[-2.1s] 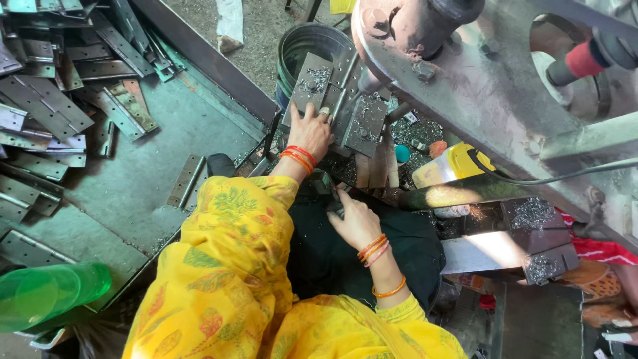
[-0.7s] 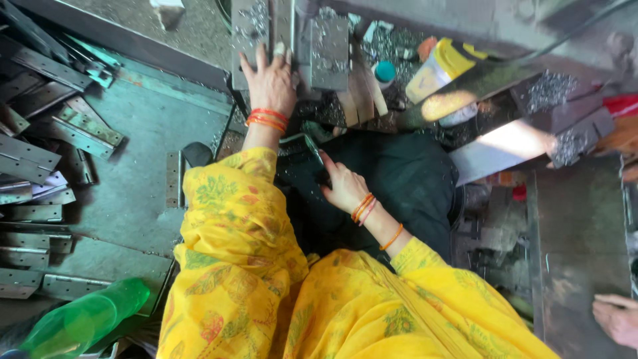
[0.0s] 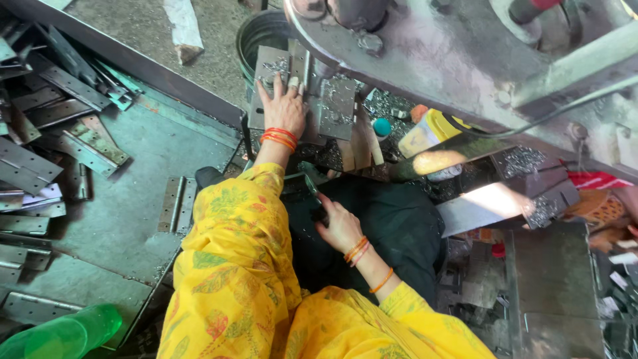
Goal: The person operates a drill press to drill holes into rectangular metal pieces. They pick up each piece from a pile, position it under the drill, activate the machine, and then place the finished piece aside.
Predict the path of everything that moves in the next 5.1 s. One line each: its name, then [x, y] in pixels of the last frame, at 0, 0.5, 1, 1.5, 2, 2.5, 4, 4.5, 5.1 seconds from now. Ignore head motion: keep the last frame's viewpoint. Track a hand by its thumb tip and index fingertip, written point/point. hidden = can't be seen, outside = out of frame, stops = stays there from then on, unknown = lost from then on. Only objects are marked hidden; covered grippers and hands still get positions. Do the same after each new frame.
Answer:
steel butt hinge: [306, 72] [302, 71] [308, 74] [306, 110] [307, 113] [329, 127] [305, 96] [302, 94] [302, 81]
drill press lever with black grip: [315, 197] [321, 192] [319, 208] [321, 188] [326, 184] [336, 196] [322, 187] [316, 203] [316, 198]
left hand: [306, 104]/[299, 88] [300, 108]/[295, 103] [301, 104]/[299, 93] [303, 150]/[296, 148] [298, 139]/[300, 119] [306, 125]/[304, 116] [307, 126]/[298, 111] [298, 122]/[295, 106] [302, 110]/[301, 95]
right hand: [320, 226]/[318, 194] [319, 214]/[320, 186] [319, 233]/[317, 207] [321, 206]/[319, 187] [321, 203]/[323, 166] [342, 151]/[347, 140] [323, 209]/[322, 187] [317, 230]/[314, 209] [318, 219]/[317, 200]

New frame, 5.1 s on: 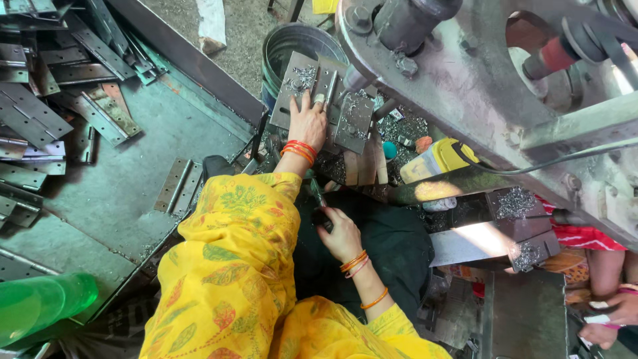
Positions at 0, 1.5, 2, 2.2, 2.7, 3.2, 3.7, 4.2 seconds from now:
steel butt hinge: [178, 186] [178, 186] [178, 186] [178, 186] [185, 183] [285, 109] [322, 129] [325, 114]
drill press lever with black grip: [319, 204] [320, 206] [321, 200] [325, 195] [326, 193] [323, 190] [324, 194] [322, 200]
left hand: [321, 118]/[323, 105] [330, 119]/[322, 106] [164, 111]/[170, 107] [185, 181]/[159, 171] [181, 181]/[160, 156] [272, 112]/[259, 71] [321, 168]/[307, 137] [315, 152]/[318, 117]
right hand: [317, 226]/[320, 206] [319, 234]/[324, 210] [319, 221]/[318, 203] [324, 207]/[325, 191] [323, 208]/[325, 191] [321, 206]/[323, 188] [319, 210]/[322, 191] [320, 222]/[320, 203]

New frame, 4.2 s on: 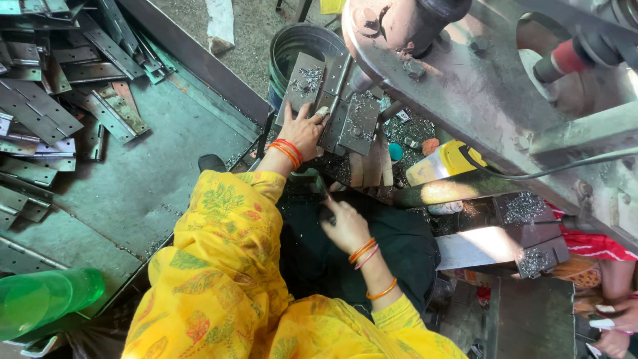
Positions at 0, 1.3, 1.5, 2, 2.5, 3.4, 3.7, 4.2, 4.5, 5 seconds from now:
steel butt hinge: [330, 116] [325, 98] [323, 95] [326, 97] [329, 80] [327, 129] [326, 126] [335, 156] [346, 131] [324, 123]
drill press lever with black grip: [326, 201] [322, 199] [319, 204] [316, 212] [314, 216] [326, 199] [326, 201] [336, 209] stops
left hand: [320, 153]/[324, 118] [321, 124]/[320, 121] [324, 121]/[322, 118] [325, 128]/[322, 110] [325, 111]/[324, 93] [311, 158]/[309, 152] [312, 149]/[312, 139] [324, 143]/[322, 131] [318, 121]/[314, 100] [323, 160]/[320, 127]
right hand: [323, 224]/[324, 205] [322, 219]/[327, 197] [320, 224]/[324, 204] [316, 230]/[318, 210] [312, 237]/[315, 216] [322, 213]/[323, 196] [322, 213]/[327, 193] [349, 175]/[359, 154] [365, 155]/[371, 148] [331, 169]/[329, 153]

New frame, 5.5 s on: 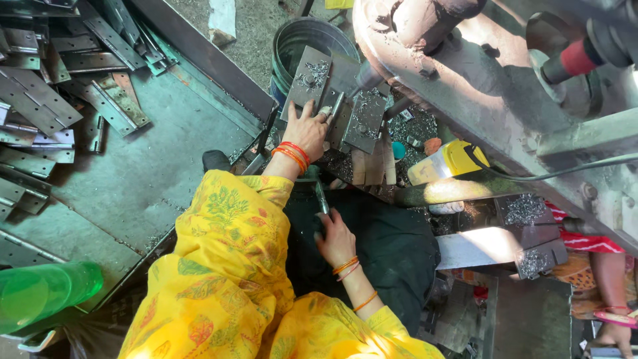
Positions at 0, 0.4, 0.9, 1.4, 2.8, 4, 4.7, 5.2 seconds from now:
steel butt hinge: [335, 112] [333, 107] [334, 100] [336, 84] [344, 88] [342, 75] stops
steel butt hinge: [119, 105] [119, 105] [119, 105] [119, 105] [119, 105] [119, 105] [119, 105] [133, 120]
drill press lever with black grip: [322, 208] [328, 198] [323, 210] [321, 204] [331, 201] [323, 212] [322, 193] [325, 195]
left hand: [321, 143]/[325, 121] [327, 134]/[325, 115] [326, 124]/[326, 112] [326, 111]/[327, 99] [326, 125]/[336, 109] [341, 115]/[333, 95] [146, 130]/[115, 127] [153, 133]/[114, 130]
right hand: [316, 234]/[319, 212] [328, 216]/[331, 196] [321, 230]/[324, 208] [318, 224]/[320, 207] [327, 221]/[330, 202] [322, 231]/[325, 212] [329, 203]/[333, 187] [327, 204]/[331, 188]

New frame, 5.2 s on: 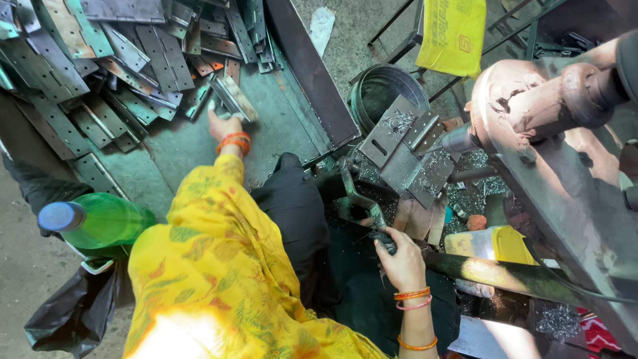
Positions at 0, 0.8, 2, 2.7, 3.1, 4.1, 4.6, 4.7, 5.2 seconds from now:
steel butt hinge: [233, 99] [395, 172] [406, 166] [412, 151] [418, 142] [429, 132] [430, 134] [424, 145] [412, 173]
drill press lever with black grip: [380, 232] [383, 231] [366, 245] [361, 242] [372, 235] [360, 246] [372, 237] [373, 237] [378, 237]
left hand: [240, 114]/[210, 100] [377, 172]/[382, 148] [390, 181]/[397, 161] [395, 166]/[396, 157] [399, 161]/[404, 152] [407, 155]/[414, 140] [409, 161]/[407, 147] [401, 170]/[397, 160] [384, 187]/[386, 178]
right hand: [376, 241]/[384, 228] [377, 240]/[385, 227] [358, 263]/[365, 242] [349, 265]/[358, 244] [365, 251]/[374, 233] [348, 263]/[357, 243] [362, 255]/[370, 237] [369, 251]/[375, 234] [370, 250]/[375, 235]

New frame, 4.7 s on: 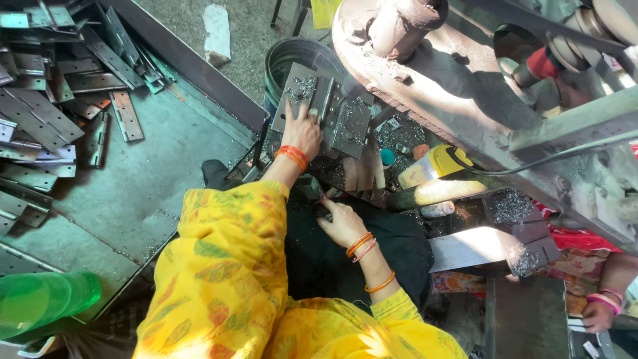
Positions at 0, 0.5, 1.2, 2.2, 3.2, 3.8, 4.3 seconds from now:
steel butt hinge: [326, 102] [324, 132] [343, 141] [322, 125] [322, 113] [322, 106] [320, 98]
drill press lever with black grip: [320, 204] [322, 202] [331, 210] [320, 206] [322, 202] [316, 207] [310, 219]
left hand: [318, 133]/[313, 126] [309, 156]/[308, 146] [322, 130]/[324, 121] [319, 153]/[315, 132] [314, 137]/[311, 127] [313, 130]/[311, 122] [314, 124]/[314, 113]
right hand: [320, 219]/[320, 201] [319, 217]/[320, 202] [353, 163]/[359, 155] [314, 226]/[320, 204] [321, 219]/[324, 199] [314, 226]/[316, 205] [305, 240]/[309, 219]

